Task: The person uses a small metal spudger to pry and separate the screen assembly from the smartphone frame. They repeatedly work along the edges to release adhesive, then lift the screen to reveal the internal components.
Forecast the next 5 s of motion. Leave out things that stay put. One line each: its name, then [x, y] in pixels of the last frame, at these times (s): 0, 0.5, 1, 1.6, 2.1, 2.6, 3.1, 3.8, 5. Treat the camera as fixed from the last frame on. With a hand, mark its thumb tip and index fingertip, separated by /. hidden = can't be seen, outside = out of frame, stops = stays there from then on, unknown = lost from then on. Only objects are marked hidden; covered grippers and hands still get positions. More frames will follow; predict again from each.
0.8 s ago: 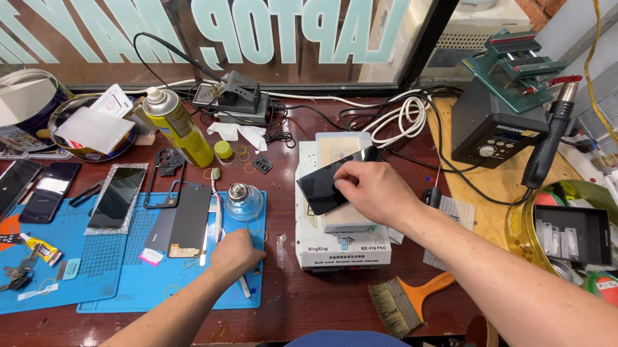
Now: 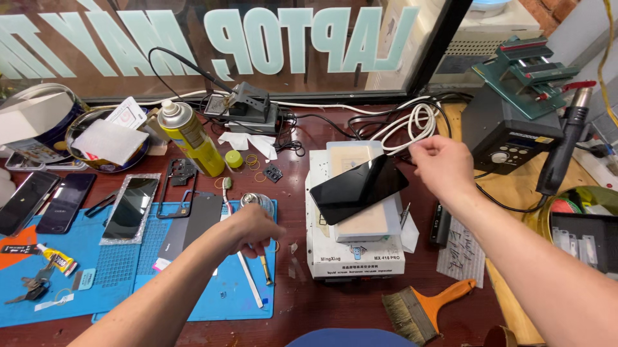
black smartphone: [359, 189] [367, 186] [368, 184] [383, 176] [372, 181] [368, 186] [367, 185] [367, 184] [372, 186]
small metal pry blade: hidden hidden hidden [395, 143] [380, 160] [373, 165] [376, 166] [385, 162] [382, 161]
left hand: [281, 234]/[271, 239] [340, 201]/[325, 200] [339, 202]/[320, 202] [337, 182]/[333, 166] [335, 179]/[331, 160] [334, 179]/[331, 158] [334, 178]/[332, 158] [334, 178]/[331, 157] [346, 162]/[333, 164]
right hand: [413, 151]/[413, 155] [391, 176]/[392, 179] [384, 170]/[385, 167] [397, 147]/[394, 140] [386, 166]/[385, 157] [385, 172]/[383, 164] [386, 173]/[385, 163] [394, 170]/[392, 161] [389, 166]/[391, 163]

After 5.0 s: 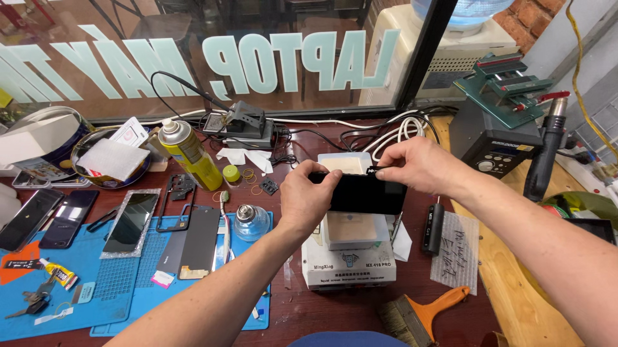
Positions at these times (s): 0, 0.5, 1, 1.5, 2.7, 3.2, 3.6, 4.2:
left hand: [338, 172]/[326, 175] [330, 169]/[320, 172] [352, 196]/[360, 182] [355, 181]/[354, 171] [361, 186]/[351, 167] [362, 185]/[351, 165] [360, 190]/[350, 171] [369, 197]/[363, 182]

